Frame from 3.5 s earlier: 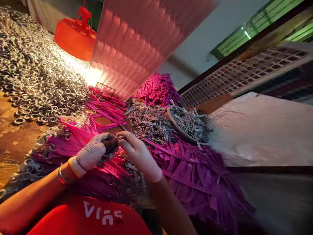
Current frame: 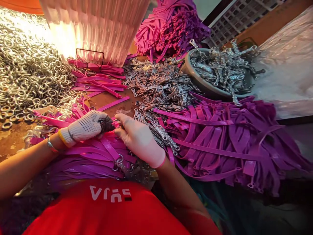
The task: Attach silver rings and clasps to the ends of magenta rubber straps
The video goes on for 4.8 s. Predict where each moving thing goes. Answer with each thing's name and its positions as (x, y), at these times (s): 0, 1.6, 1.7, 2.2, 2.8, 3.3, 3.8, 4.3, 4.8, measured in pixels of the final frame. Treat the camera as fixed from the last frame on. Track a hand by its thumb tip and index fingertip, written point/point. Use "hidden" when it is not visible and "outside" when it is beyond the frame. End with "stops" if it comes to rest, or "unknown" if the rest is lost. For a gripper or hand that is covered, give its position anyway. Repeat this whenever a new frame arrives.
bunch of silver rings: hidden (93, 136) (96, 140) (96, 141) (94, 148) (91, 139) (88, 138) (92, 141) (88, 140)
magenta rubber strap: (112, 104) (112, 104) (112, 104) (112, 104) (112, 104) (109, 107) (105, 108) (108, 133) (110, 132)
long silver clasp: hidden (143, 117) (128, 122) (107, 128) (105, 128) (110, 122) (113, 118) (101, 130) (104, 122)
left hand: (102, 129)/(110, 131) (104, 120)/(113, 117) (106, 122)/(115, 121) (99, 129)/(102, 125) (104, 134)/(102, 138) (95, 121)/(100, 116) (98, 118)/(103, 116) (101, 124)/(105, 123) (94, 126)/(100, 120)
right hand: (116, 128)/(114, 119) (146, 116)/(141, 114) (137, 121)/(133, 116) (106, 132)/(102, 122) (109, 134)/(106, 129) (119, 98)/(119, 102) (115, 114)/(116, 118) (102, 128)/(100, 130) (106, 119)/(102, 123)

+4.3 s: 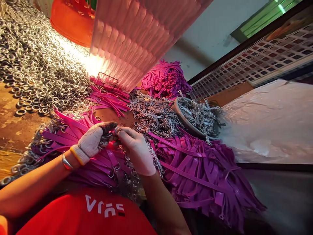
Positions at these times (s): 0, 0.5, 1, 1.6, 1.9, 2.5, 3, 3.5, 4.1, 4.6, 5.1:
bunch of silver rings: (104, 140) (100, 139) (102, 142) (112, 145) (111, 143) hidden hidden (116, 139) (106, 148) (112, 149) (107, 132)
magenta rubber strap: (112, 140) (113, 141) (116, 135) (113, 133) (113, 133) (117, 134) (100, 126) (75, 120) stops
long silver clasp: hidden hidden hidden hidden hidden hidden hidden (143, 135) (122, 135) (123, 138) (119, 117)
left hand: (116, 129)/(118, 129) (108, 129)/(115, 126) (114, 131)/(117, 129) (121, 140)/(117, 142) (122, 136)/(117, 143) (124, 135)/(121, 139) unknown
right hand: (118, 131)/(114, 133) (122, 125)/(117, 128) (122, 129)/(119, 127) (121, 135)/(120, 135) (121, 136)/(119, 128) (128, 135)/(127, 132) (142, 151)/(142, 142) (146, 138)/(143, 138) (122, 134)/(114, 128) (125, 138)/(128, 147) (122, 113)/(120, 117)

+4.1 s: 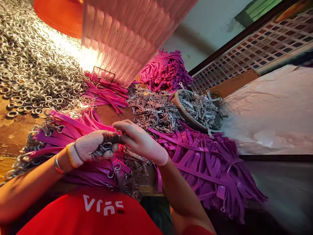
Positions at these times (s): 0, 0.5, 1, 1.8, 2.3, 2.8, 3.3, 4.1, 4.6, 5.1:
bunch of silver rings: (103, 149) (109, 150) (103, 131) (97, 142) (92, 149) hidden hidden hidden (94, 155) (100, 163)
magenta rubber strap: hidden hidden hidden (98, 110) (109, 133) (108, 134) (107, 133) (94, 130) (83, 124) hidden
long silver clasp: (120, 134) (120, 138) (116, 114) (114, 124) (118, 140) hidden hidden hidden hidden hidden
long silver clasp: hidden hidden hidden hidden hidden hidden hidden hidden (149, 142) (107, 143)
left hand: (118, 138)/(118, 147) (120, 139)/(119, 143) (109, 122)/(111, 121) (105, 129)/(112, 120) (107, 136)/(105, 142) (107, 143)/(104, 149) (105, 141)/(102, 148) unknown
right hand: (119, 134)/(111, 127) (123, 137)/(126, 147) (119, 111)/(117, 114) (112, 122)/(112, 128) (119, 143)/(114, 137) (117, 142)/(114, 141) (111, 142)/(111, 129) (121, 162)/(126, 157) (151, 145)/(148, 144) (108, 143)/(101, 138)

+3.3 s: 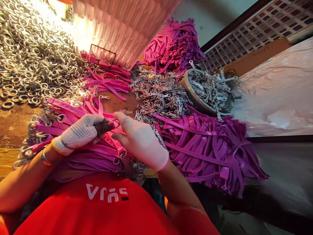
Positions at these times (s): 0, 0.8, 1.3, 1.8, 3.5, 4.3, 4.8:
bunch of silver rings: hidden hidden (97, 144) (105, 151) hidden hidden hidden
magenta rubber strap: (110, 120) (95, 118) (82, 112) hidden hidden hidden hidden
magenta rubber strap: hidden hidden hidden hidden (124, 92) (128, 87) (111, 125)
long silver clasp: hidden hidden (153, 128) (110, 131) (133, 111) (132, 107) (118, 120)
right hand: (114, 130)/(114, 116) (126, 149)/(131, 144) (155, 131)/(151, 130) (112, 131)/(104, 126) (137, 115)/(130, 117) (137, 113)/(131, 108) (120, 124)/(116, 118)

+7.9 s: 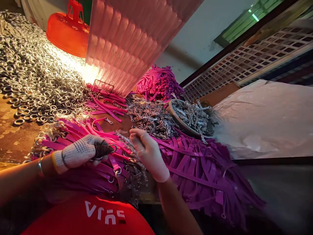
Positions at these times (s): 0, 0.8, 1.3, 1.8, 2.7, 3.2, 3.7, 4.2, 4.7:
bunch of silver rings: (97, 157) hidden hidden hidden hidden hidden (95, 142) (96, 156) (94, 154)
magenta rubber strap: hidden hidden hidden (121, 117) (114, 136) (105, 138) hidden hidden hidden
long silver clasp: (125, 138) (115, 148) (131, 132) (134, 130) (117, 138) hidden hidden hidden hidden
long silver clasp: hidden hidden hidden hidden hidden hidden (150, 150) (118, 143) (105, 143)
left hand: (112, 150)/(105, 159) (111, 149)/(108, 154) (124, 123)/(126, 127) (126, 119)/(125, 120) (105, 144)/(108, 149) unknown
right hand: (133, 138)/(130, 132) (115, 148)/(118, 156) (139, 132)/(135, 134) (141, 131)/(137, 128) (113, 145)/(115, 135) (110, 154)/(117, 148) (153, 155)/(151, 154) (120, 149)/(119, 139) (106, 147)/(104, 140)

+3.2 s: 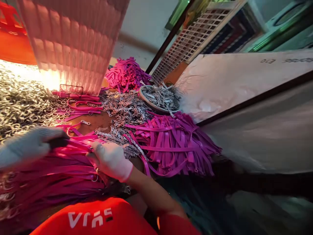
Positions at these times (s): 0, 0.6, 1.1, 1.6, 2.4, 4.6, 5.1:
bunch of silver rings: hidden (67, 150) (69, 164) (71, 163) hidden hidden hidden
magenta rubber strap: hidden hidden hidden hidden hidden (88, 151) (71, 143)
long silver clasp: hidden (132, 140) (91, 144) (79, 148) (83, 151) (92, 153) hidden
right hand: (86, 157)/(93, 150) (135, 144)/(133, 144) (93, 149)/(90, 141) (78, 153)/(76, 146) (84, 155)/(79, 149) (92, 158)/(92, 154) (95, 160)/(102, 159)

